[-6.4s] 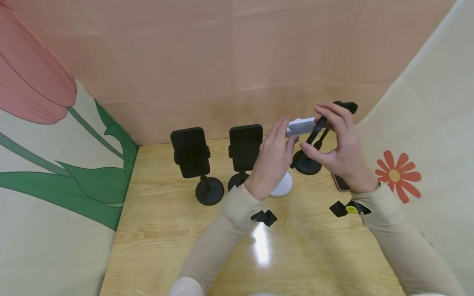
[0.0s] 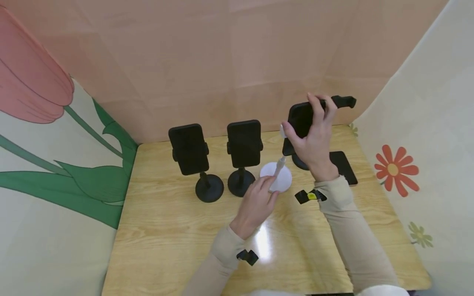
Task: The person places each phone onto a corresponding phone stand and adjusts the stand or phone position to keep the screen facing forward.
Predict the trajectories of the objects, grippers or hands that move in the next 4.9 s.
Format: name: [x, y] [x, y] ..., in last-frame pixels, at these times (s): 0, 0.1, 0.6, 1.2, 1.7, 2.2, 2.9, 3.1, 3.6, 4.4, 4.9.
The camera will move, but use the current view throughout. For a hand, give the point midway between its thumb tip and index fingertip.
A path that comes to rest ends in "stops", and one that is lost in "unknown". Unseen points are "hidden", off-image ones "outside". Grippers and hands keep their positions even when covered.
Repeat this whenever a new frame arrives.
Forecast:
black phone stand with jointed arm: [338, 103] [338, 103] [338, 103] [338, 103] [338, 103] [338, 103] [338, 103] [315, 132] [316, 133] [321, 143] [323, 145]

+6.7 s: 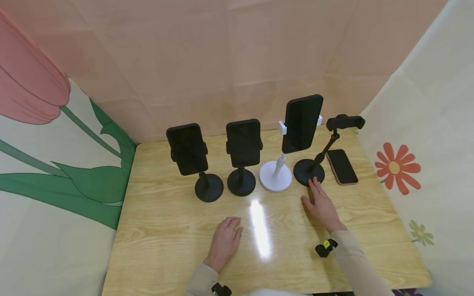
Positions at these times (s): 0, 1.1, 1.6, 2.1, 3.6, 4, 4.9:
smartphone in pink case: [342, 166] [341, 167] [341, 166] [341, 168] [367, 134] [313, 162] [254, 221]
left hand: [253, 224] [250, 223] [249, 223] [249, 223] [257, 218] [256, 210] [249, 203]
right hand: [318, 188] [353, 176] [356, 172] [355, 171] [380, 153] [337, 178] [285, 227]

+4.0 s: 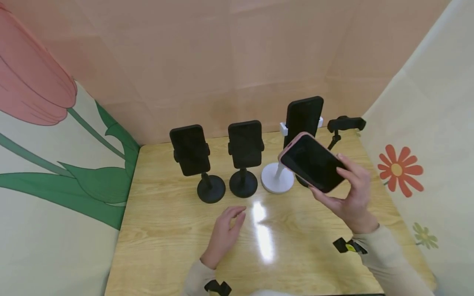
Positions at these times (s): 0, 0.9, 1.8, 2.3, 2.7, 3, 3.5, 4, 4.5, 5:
smartphone in pink case: [313, 163] [256, 221] [252, 224] [258, 214] [254, 206] [254, 205] [257, 208] [262, 207] [265, 206] [276, 203]
left hand: [257, 211] [251, 203] [257, 219] [265, 218] [263, 214] [263, 215] [269, 217] [273, 217] [275, 216] [278, 215]
right hand: [338, 179] [286, 227] [282, 223] [282, 195] [280, 193] [276, 191] [276, 190] [281, 190] [284, 188] [296, 184]

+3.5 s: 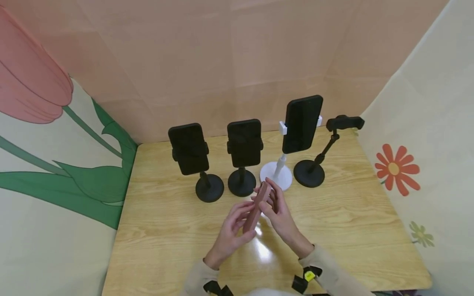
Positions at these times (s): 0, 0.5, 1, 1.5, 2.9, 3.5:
smartphone in pink case: [256, 207] [261, 206] [264, 205] [275, 202] [346, 149] [364, 119]
left hand: [268, 216] [272, 216] [274, 215] [277, 214] [341, 151] [357, 127]
right hand: [275, 189] [280, 189] [283, 188] [295, 183] [365, 136] [380, 111]

